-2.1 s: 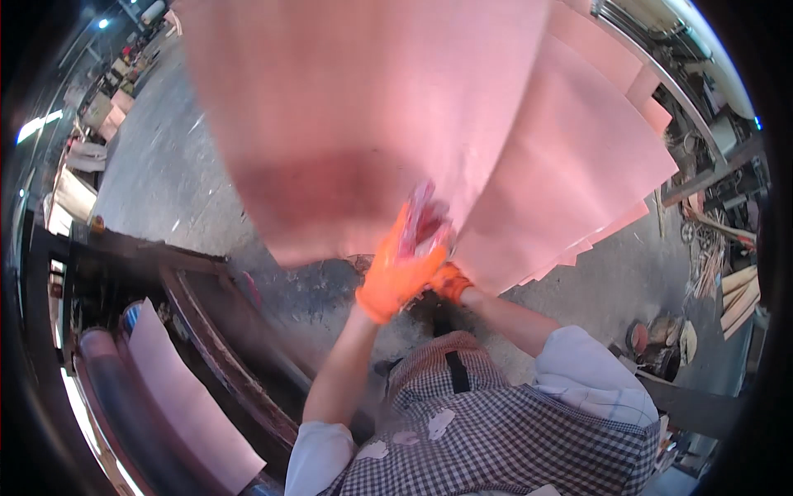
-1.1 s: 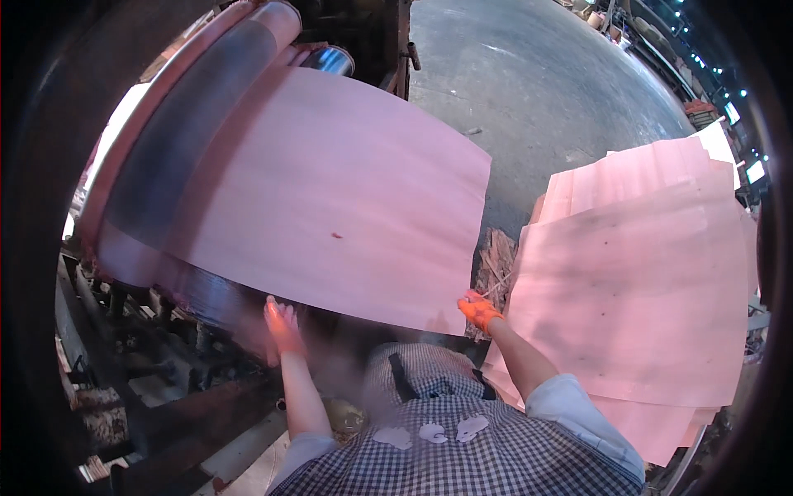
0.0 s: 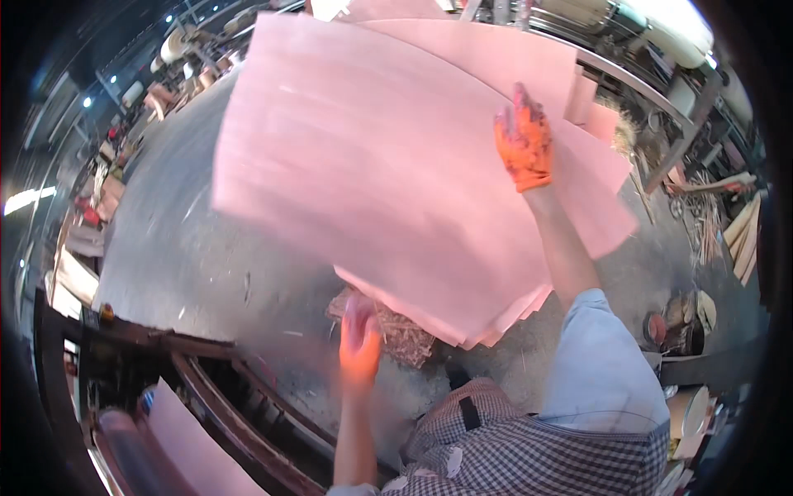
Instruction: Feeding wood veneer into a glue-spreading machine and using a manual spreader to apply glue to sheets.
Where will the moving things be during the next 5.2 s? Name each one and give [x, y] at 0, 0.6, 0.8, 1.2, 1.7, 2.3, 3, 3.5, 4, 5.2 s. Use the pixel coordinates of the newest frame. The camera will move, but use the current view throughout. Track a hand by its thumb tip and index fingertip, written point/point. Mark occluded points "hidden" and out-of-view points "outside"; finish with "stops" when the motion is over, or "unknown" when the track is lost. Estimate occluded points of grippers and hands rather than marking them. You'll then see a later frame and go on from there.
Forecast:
pink veneer sheet: [396, 174] [418, 178] [418, 165] [418, 165] [418, 165] [418, 165] hidden hidden hidden hidden
pink veneer sheet: [192, 449] [218, 466] [227, 486] [205, 479] [151, 377] [446, 170] [373, 245] [373, 245] [373, 245] hidden
pink veneer sheet with knots: hidden hidden hidden hidden [203, 467] [203, 467] [261, 446] [257, 457] [264, 263] [576, 234]
pink veneer sheet with knots: hidden hidden hidden hidden hidden hidden hidden hidden [167, 471] [232, 470]
left hand: [378, 319]/[358, 293] outside outside outside [292, 364]/[287, 361] [383, 360]/[363, 338] outside [314, 489]/[314, 481] [372, 282]/[354, 250] outside
right hand: [496, 138]/[506, 112] [418, 304]/[430, 303] [386, 374]/[385, 361] [368, 410]/[364, 388] [364, 385]/[369, 378] [467, 317]/[472, 320] [371, 375]/[377, 357] [370, 421]/[353, 393] [442, 254]/[450, 240] [388, 382]/[387, 365]

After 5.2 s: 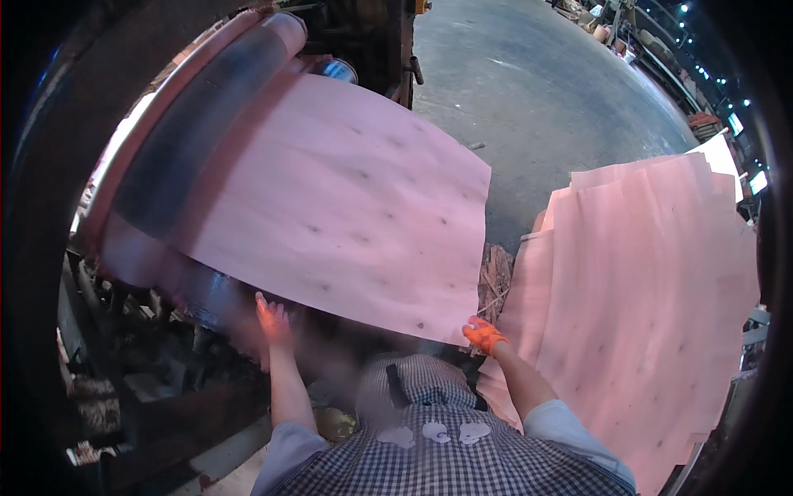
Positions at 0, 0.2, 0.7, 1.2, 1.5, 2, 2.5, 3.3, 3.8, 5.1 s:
pink veneer sheet with knots: [341, 205] [348, 194] [448, 179] [671, 328] [628, 337] [621, 307] [418, 285] stops
glue spreader paddle: hidden hidden hidden hidden hidden [268, 317] [270, 314] [384, 147] [326, 123] outside
left hand: [259, 296]/[259, 296] [277, 285]/[290, 275] [463, 252]/[464, 248] [617, 385]/[630, 356] [506, 334]/[513, 304] [278, 334]/[251, 315] [276, 339]/[276, 340] [395, 196]/[383, 186] [355, 178]/[339, 186] [317, 264]/[332, 283]
right hand: [465, 331]/[474, 323] [453, 332]/[461, 324] [443, 316]/[460, 314] [508, 374]/[515, 370] [513, 404]/[513, 406] [494, 344]/[492, 347] [473, 344]/[477, 336] [406, 177]/[391, 192] [339, 166]/[337, 176] outside

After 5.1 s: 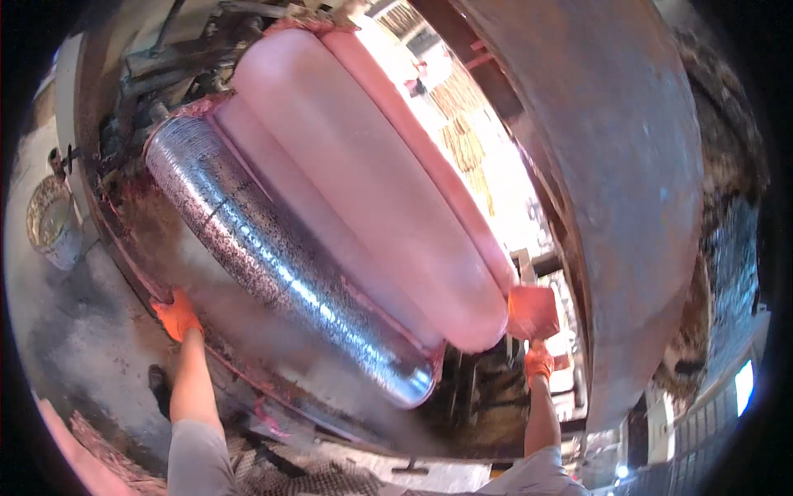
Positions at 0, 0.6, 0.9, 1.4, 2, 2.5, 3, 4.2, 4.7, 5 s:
glue spreader paddle: [533, 314] [526, 286] [488, 248] [441, 206] [391, 317] [507, 334] [491, 269] [352, 297] [324, 400] [400, 394]
left hand: [175, 287]/[154, 297] [178, 287]/[159, 295] [166, 297]/[147, 306] [170, 303]/[155, 311] [161, 312]/[148, 319] [152, 321]/[139, 329] [152, 330]/[140, 334] [147, 340]/[137, 345] [146, 342]/[138, 348] [143, 349]/[133, 356]
right hand: [531, 350]/[533, 351] [520, 304]/[520, 308] [474, 267]/[474, 261] [426, 250]/[428, 253] [399, 368]/[400, 362] [503, 387]/[506, 384] [478, 301]/[483, 300] [347, 355]/[349, 355] [332, 440]/[328, 437] [413, 436]/[415, 433]

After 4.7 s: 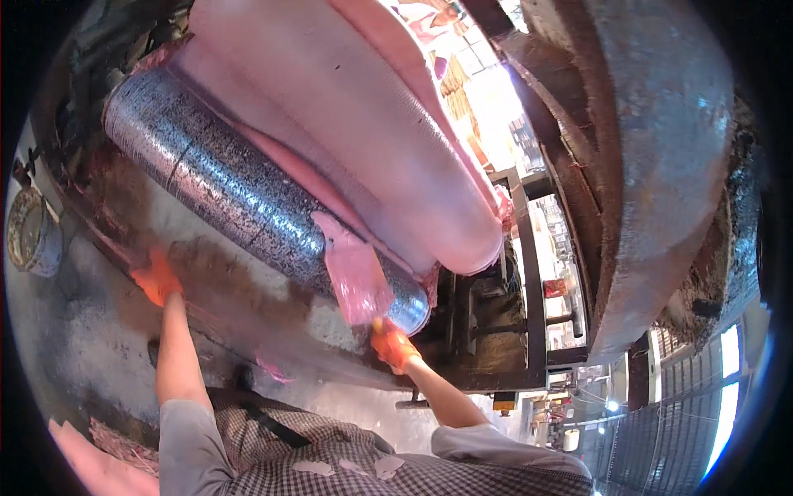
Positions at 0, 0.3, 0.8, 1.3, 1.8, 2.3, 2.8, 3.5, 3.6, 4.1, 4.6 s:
glue spreader paddle: [359, 284] [435, 266] [491, 180] [420, 108] [359, 52] [342, 196] [489, 265] [437, 132] [420, 108] [335, 49] [333, 223]
left hand: [153, 245]/[140, 263] [147, 257]/[133, 276] [143, 270]/[128, 284] [137, 287]/[123, 299] [136, 282]/[123, 292] [138, 276]/[126, 287] [133, 278]/[122, 293] [133, 286]/[119, 296] [135, 285]/[121, 295] stops
right hand: [372, 330]/[365, 330] [454, 310]/[455, 308] [490, 210]/[492, 209] [415, 135]/[416, 134] [348, 117]/[356, 111] [362, 250]/[362, 241] [491, 316]/[492, 316] [442, 150]/[440, 147] [428, 134]/[425, 130] [337, 97]/[330, 92] [378, 257]/[372, 247]

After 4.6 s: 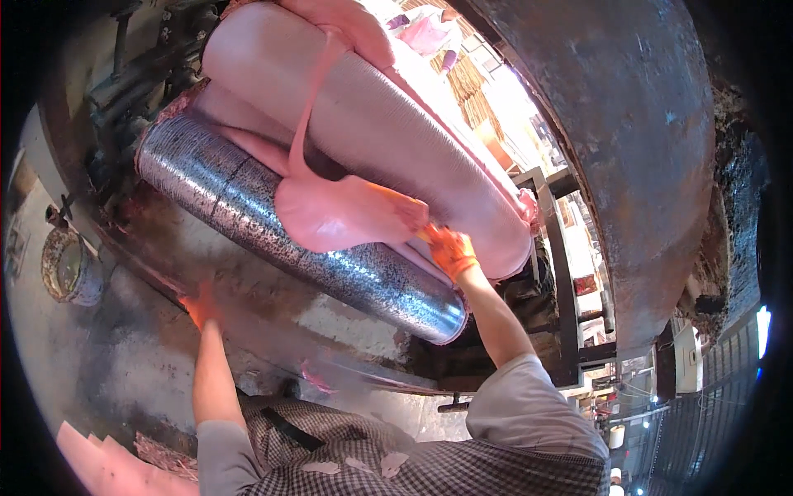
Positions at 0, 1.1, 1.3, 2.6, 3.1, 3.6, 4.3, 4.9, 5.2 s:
glue spreader paddle: [390, 211] [332, 273] [249, 201] [438, 314] [526, 205] [432, 135] [253, 129] [198, 196] [230, 234]
left hand: [203, 278]/[187, 290] [132, 405]/[150, 419] [130, 396]/[145, 400] [191, 309]/[193, 316] [198, 319]/[186, 312] [193, 342]/[179, 338] [135, 407]/[146, 405] [137, 412]/[146, 413] [125, 372]/[135, 372]
right hand: [433, 237]/[426, 229] [345, 332]/[344, 326] [298, 269]/[303, 265] [456, 358]/[454, 357] [539, 229]/[543, 223] [437, 162]/[436, 157] [284, 188]/[292, 173] [235, 243]/[234, 233] [277, 268]/[278, 257]

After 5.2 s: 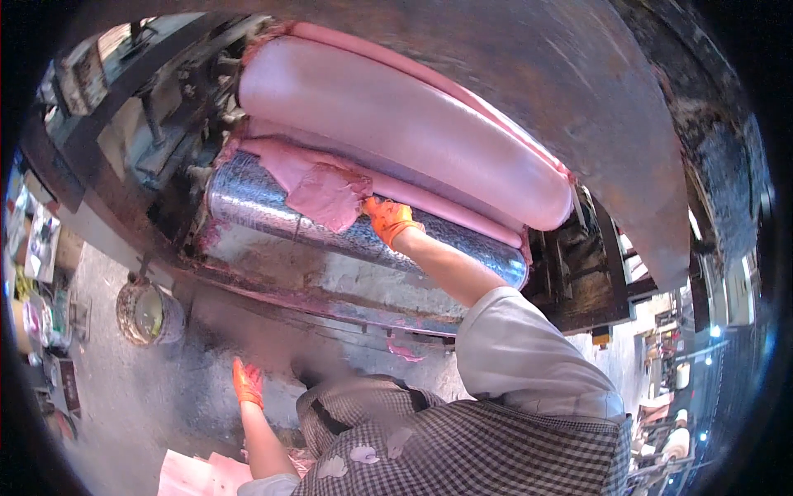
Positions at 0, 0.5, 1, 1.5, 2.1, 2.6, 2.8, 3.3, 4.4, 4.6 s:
glue spreader paddle: [328, 197] [460, 230] [488, 259] [449, 253] [335, 237] [290, 160] [338, 193] [311, 227] [219, 243] [219, 253]
left hand: [234, 360]/[241, 360] [247, 409]/[251, 414] [242, 414]/[245, 420] [202, 397]/[206, 406] [170, 433]/[175, 442] [159, 363]/[162, 364] [168, 391]/[165, 383] [208, 357]/[204, 346] [190, 231]/[209, 244] [217, 287]/[218, 309]
right hand: [376, 214]/[374, 206] [488, 254]/[489, 256] [483, 291]/[487, 294] [438, 308]/[443, 301] [323, 286]/[330, 287] [277, 236]/[273, 237] [323, 230]/[311, 237] [287, 268]/[274, 283] [264, 412]/[280, 419] [260, 473]/[258, 473]

